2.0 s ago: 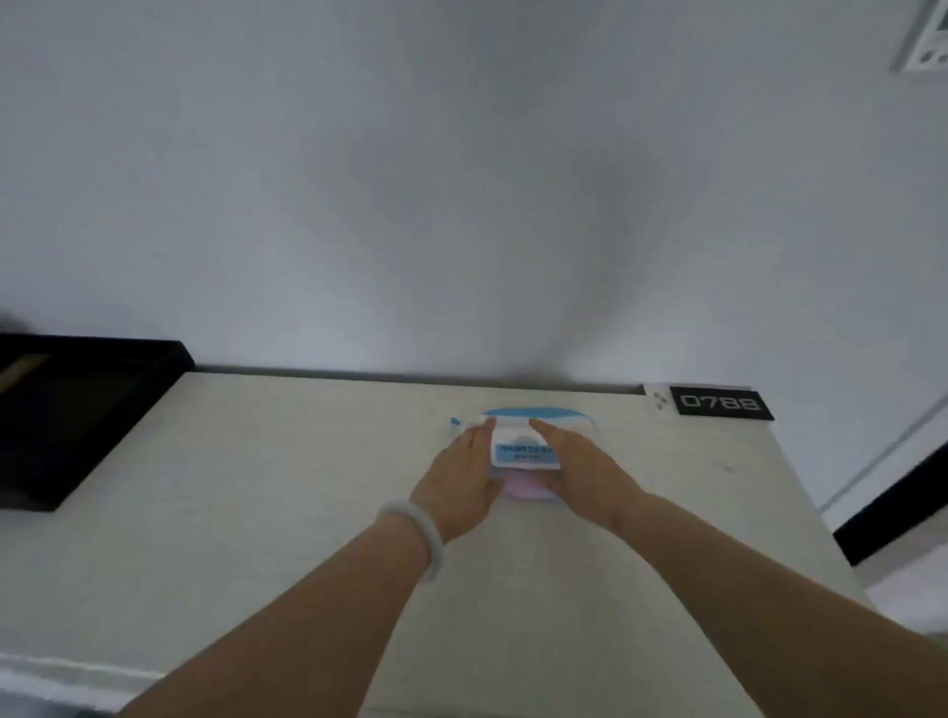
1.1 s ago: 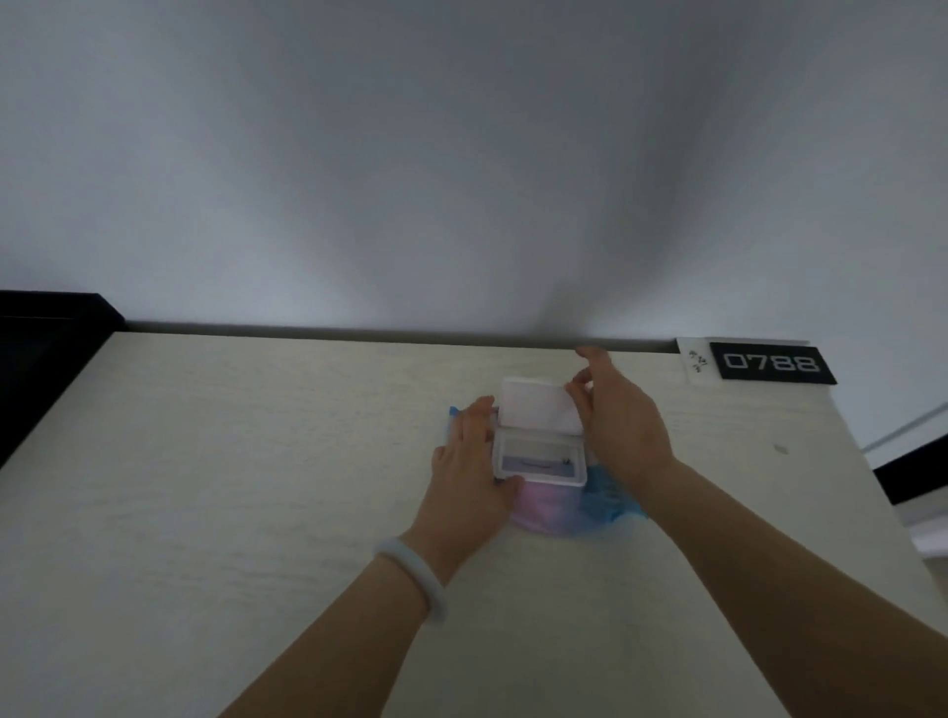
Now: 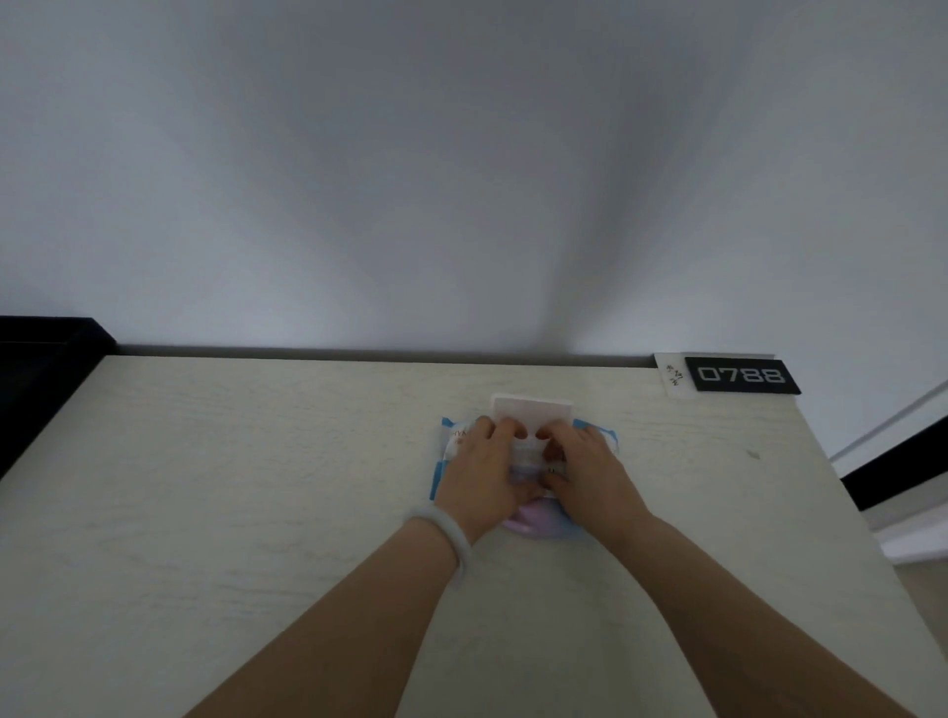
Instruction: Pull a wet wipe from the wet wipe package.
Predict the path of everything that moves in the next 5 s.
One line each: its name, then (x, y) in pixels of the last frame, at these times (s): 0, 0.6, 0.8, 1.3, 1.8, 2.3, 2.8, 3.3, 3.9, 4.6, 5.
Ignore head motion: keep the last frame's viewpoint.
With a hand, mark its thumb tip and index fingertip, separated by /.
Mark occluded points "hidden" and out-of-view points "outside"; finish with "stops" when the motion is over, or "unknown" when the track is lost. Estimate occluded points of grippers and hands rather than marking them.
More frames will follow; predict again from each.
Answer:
white wet wipe: hidden hidden hidden hidden (520, 452) (551, 441) (621, 422) (594, 493) (575, 522) (576, 717) outside
left hand: (546, 481)/(522, 433) (487, 458)/(492, 456) (489, 461)/(505, 444) (490, 464)/(504, 438) (499, 462)/(503, 442) (502, 466)/(511, 449) (523, 499)/(531, 468) (527, 494)/(536, 465) (516, 496)/(528, 463) (538, 617)/(549, 640) outside
right hand: (548, 478)/(541, 446) (547, 472)/(536, 468) (539, 493)/(535, 488) (526, 477)/(527, 461) (527, 461)/(531, 447) (581, 410)/(580, 423) (677, 351)/(664, 368) (568, 412)/(569, 427) (547, 485)/(548, 478) (601, 641)/(591, 636) outside

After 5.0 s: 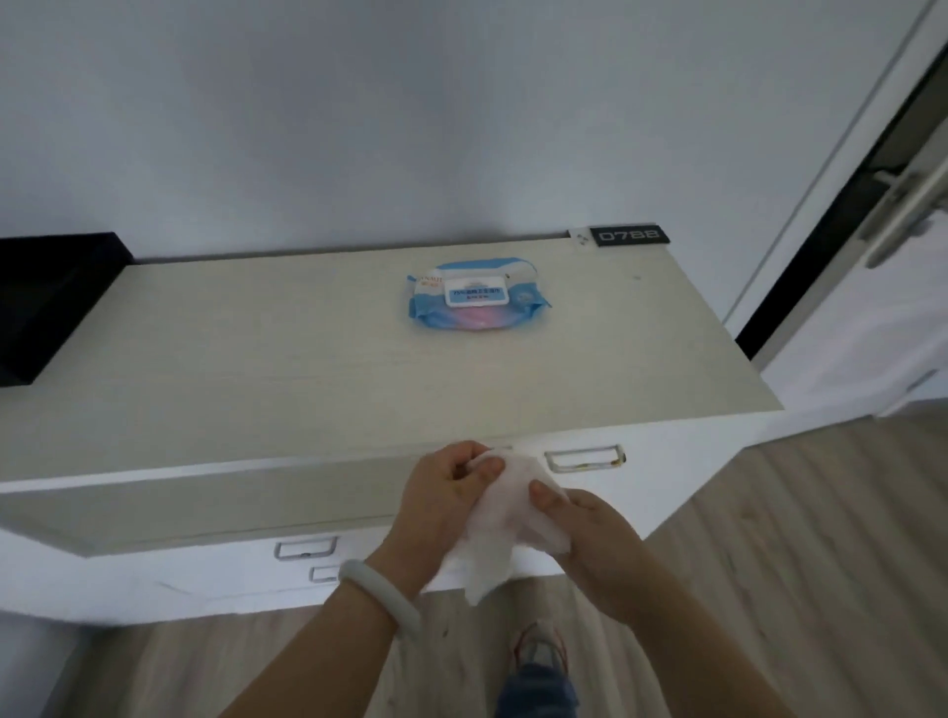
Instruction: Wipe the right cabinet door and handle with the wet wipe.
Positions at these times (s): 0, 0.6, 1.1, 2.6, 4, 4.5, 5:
white wet wipe: (508, 518) (697, 491) (653, 475) (578, 490) (560, 492) (535, 493) (542, 494)
left hand: (499, 459)/(500, 475) (548, 455)/(534, 416) (535, 449)/(534, 416) (532, 453)/(515, 418) stops
right hand: (527, 476)/(501, 500) (721, 481)/(696, 464) (654, 486)/(643, 473) (581, 471)/(582, 476) (560, 476)/(557, 471) (551, 463)/(548, 474) (547, 464)/(550, 470)

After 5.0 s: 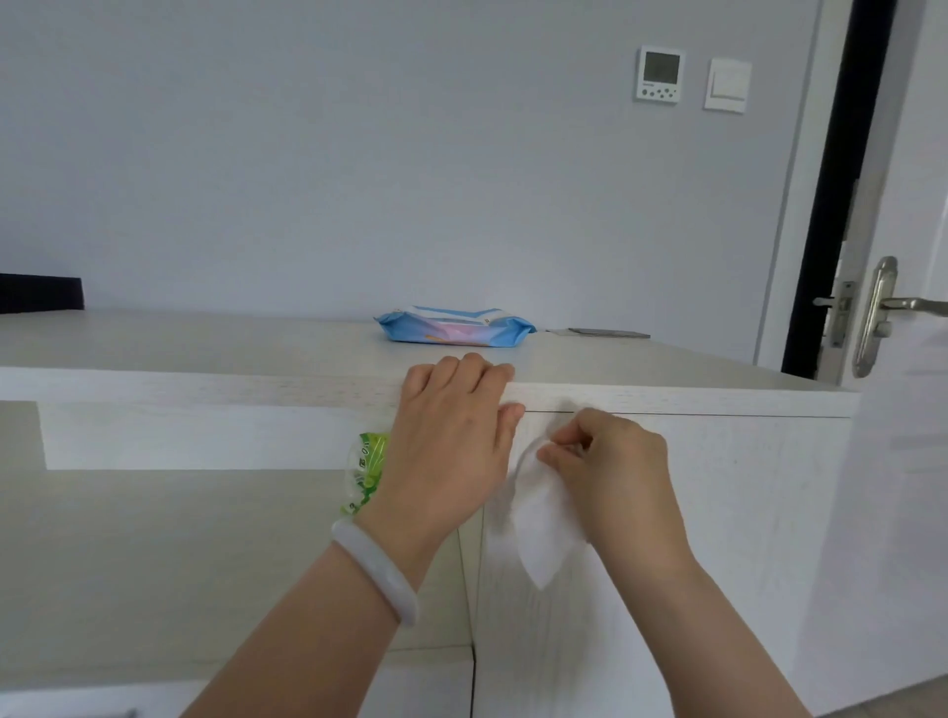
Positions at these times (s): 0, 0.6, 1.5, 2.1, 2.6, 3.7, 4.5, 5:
white wet wipe: (544, 506) (566, 504) (574, 504) (557, 486) (538, 457) (606, 486) (592, 492) (590, 491)
left hand: (516, 398)/(506, 374) (527, 413)/(511, 372) (526, 417)/(513, 369) (526, 416)/(510, 371) (522, 420)/(508, 373) (522, 419)/(510, 371) (521, 422)/(506, 377) (524, 411)/(511, 359)
right hand: (548, 445)/(554, 451) (561, 460)/(563, 460) (566, 452)/(563, 451) (565, 457)/(560, 445) (542, 464)/(533, 461) (613, 465)/(597, 445) (624, 467)/(611, 440) (614, 461)/(605, 435)

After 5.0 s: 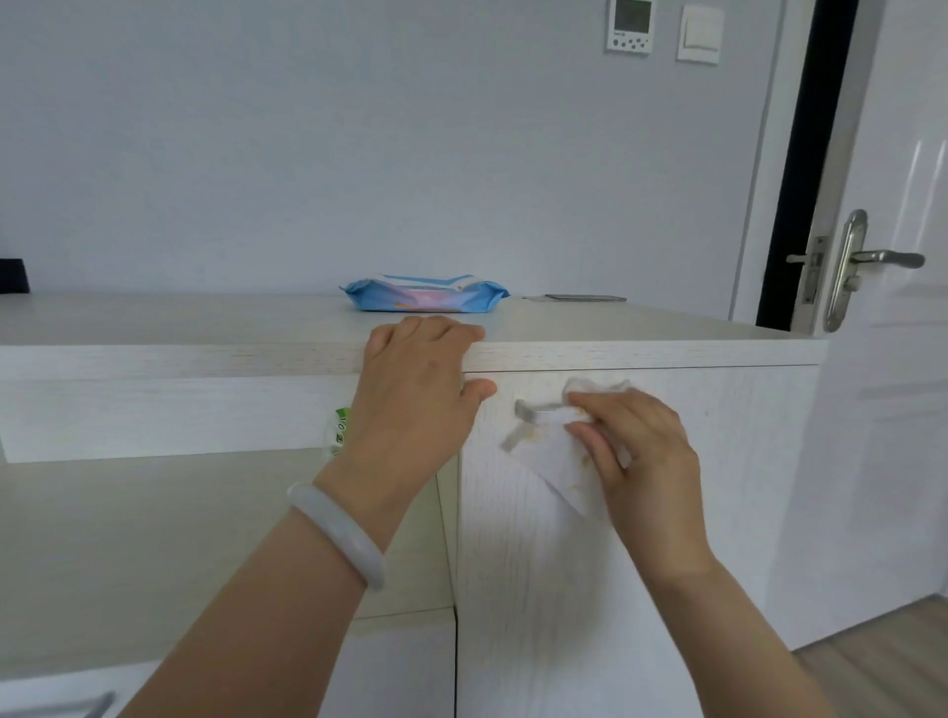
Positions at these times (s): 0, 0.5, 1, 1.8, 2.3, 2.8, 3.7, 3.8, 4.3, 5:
white wet wipe: (563, 449) (570, 443) (550, 443) (563, 448) (529, 444) (516, 442) (618, 451) (620, 445) (618, 444) (613, 441)
left hand: (493, 372)/(479, 319) (527, 366)/(520, 328) (525, 367)/(518, 330) (525, 367)/(518, 330) (526, 368)/(518, 332) (523, 367)/(517, 333) (516, 370)/(515, 331) (516, 367)/(516, 328) stops
right hand: (586, 417)/(577, 392) (602, 417)/(587, 395) (577, 424)/(559, 404) (602, 407)/(584, 419) (561, 407)/(548, 422) (529, 411)/(535, 426) (628, 430)/(589, 397) (640, 425)/(604, 393) (635, 396)/(633, 419) (636, 407)/(635, 421)

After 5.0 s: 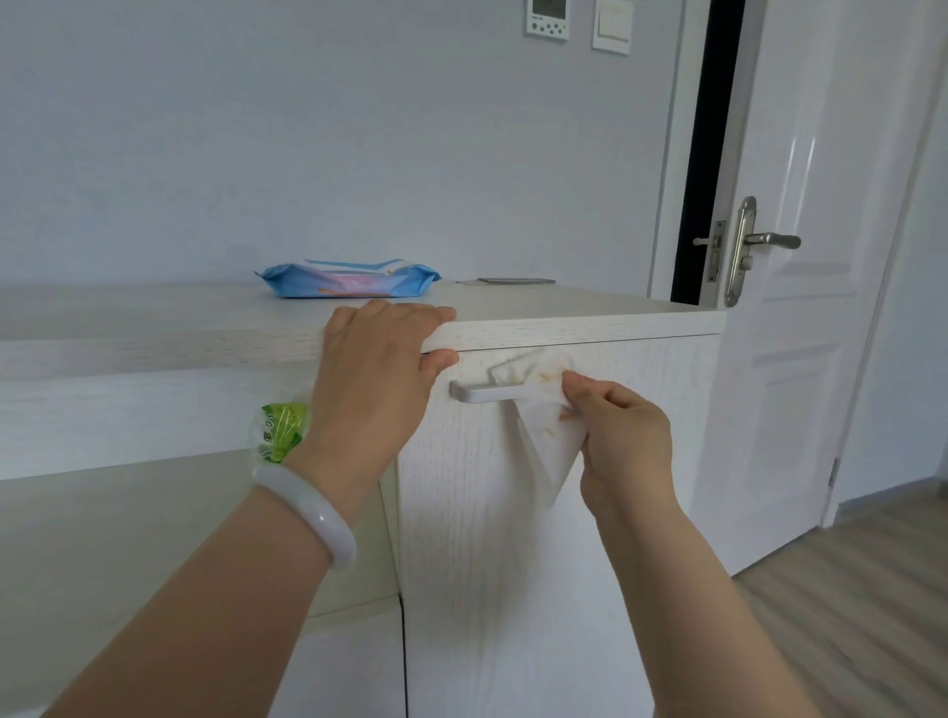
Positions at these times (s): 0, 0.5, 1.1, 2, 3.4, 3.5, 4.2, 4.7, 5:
white wet wipe: (545, 415) (540, 417) (516, 427) (498, 426) (477, 397) (446, 396) (456, 400) (502, 401) (474, 401)
right hand: (565, 381)/(565, 394) (556, 377)/(539, 378) (526, 393)/(521, 386) (505, 390)/(509, 387) (493, 416)/(482, 395) (453, 416)/(460, 393) (447, 411)/(471, 409) (504, 399)/(492, 385) (478, 395)/(472, 391)

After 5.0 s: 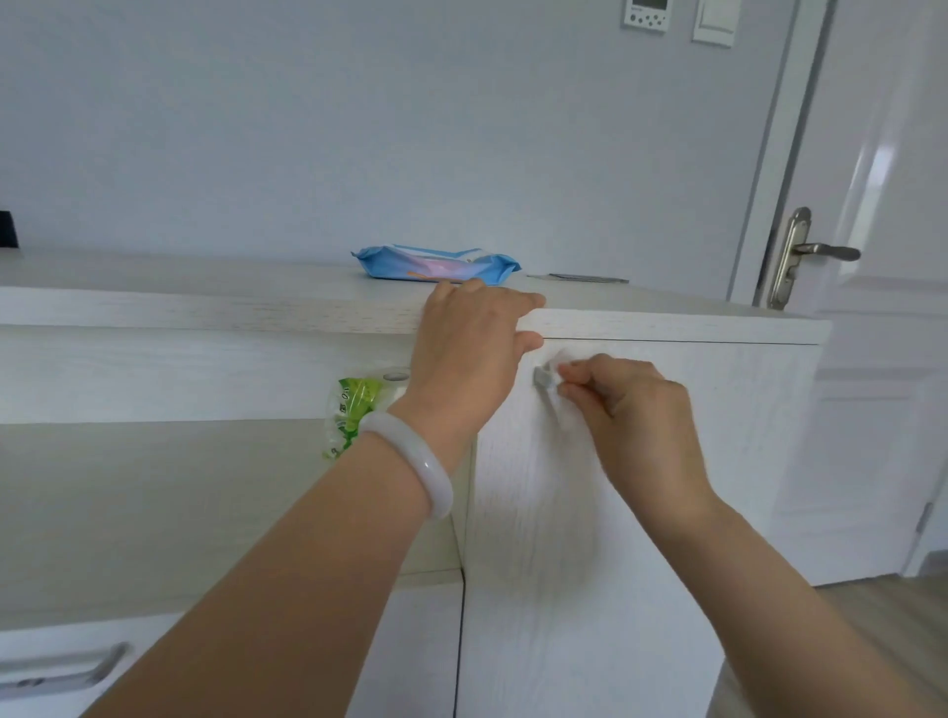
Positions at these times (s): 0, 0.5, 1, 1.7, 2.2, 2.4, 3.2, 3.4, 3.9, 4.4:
white wet wipe: (561, 388) (574, 402) (565, 409) (603, 431) (632, 452) (593, 451) (610, 424) (597, 427) (583, 421) (656, 416)
right hand: (566, 382)/(559, 378) (570, 387)/(567, 384) (561, 393)/(553, 383) (593, 388)/(590, 389) (661, 389)/(650, 367) (659, 398)/(661, 375) (626, 388)/(614, 367) (605, 387)/(589, 371) (582, 371)/(575, 368) (665, 351)/(652, 344)

